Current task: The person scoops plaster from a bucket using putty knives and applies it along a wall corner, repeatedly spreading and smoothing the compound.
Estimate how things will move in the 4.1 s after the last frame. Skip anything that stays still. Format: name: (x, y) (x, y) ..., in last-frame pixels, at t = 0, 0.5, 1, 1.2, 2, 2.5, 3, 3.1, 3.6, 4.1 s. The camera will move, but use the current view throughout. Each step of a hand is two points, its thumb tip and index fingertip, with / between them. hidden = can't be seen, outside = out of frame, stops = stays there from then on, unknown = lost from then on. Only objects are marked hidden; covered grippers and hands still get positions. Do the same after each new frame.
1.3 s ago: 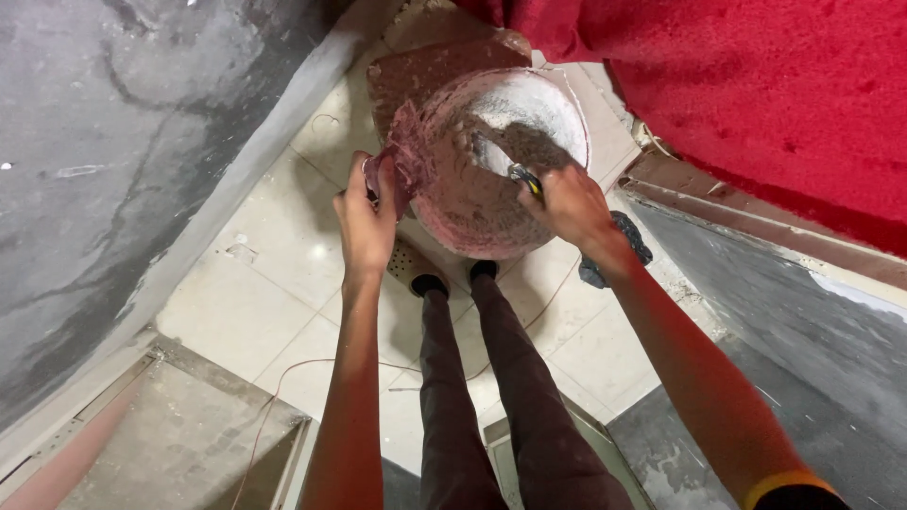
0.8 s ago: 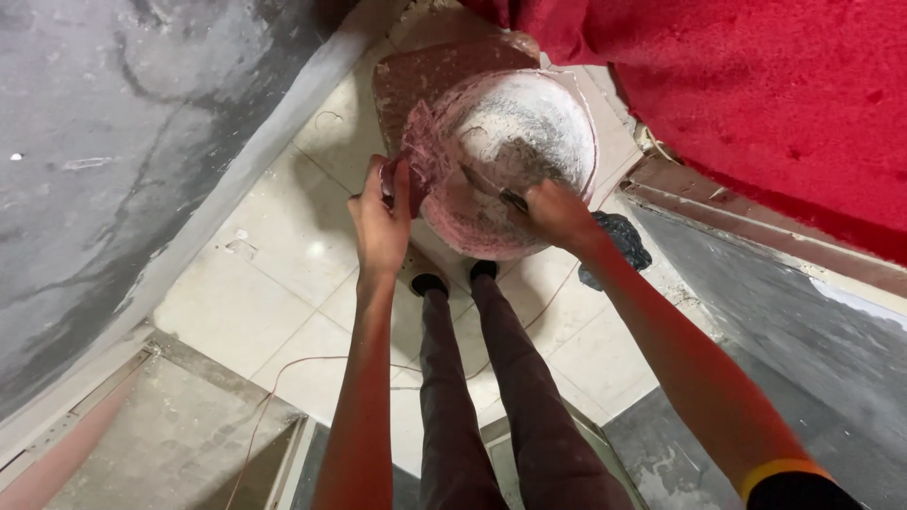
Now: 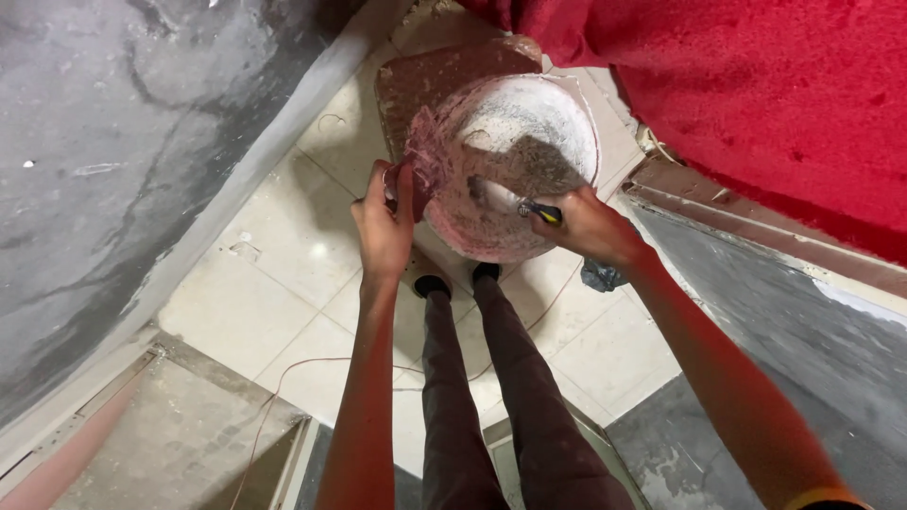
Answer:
putty knife with black and yellow handle: (516, 203) (504, 193) (506, 211) (507, 212) (498, 207) (498, 214) (504, 200) (504, 205) (518, 199) (538, 180)
right hand: (536, 226)/(543, 224) (525, 207)/(541, 208) (538, 215)/(538, 214) (534, 222)/(534, 221) (519, 224)/(524, 219) (518, 232)/(512, 217) (530, 195)/(540, 204) (533, 205)/(542, 212) (546, 217)/(538, 206) (570, 209)/(551, 190)

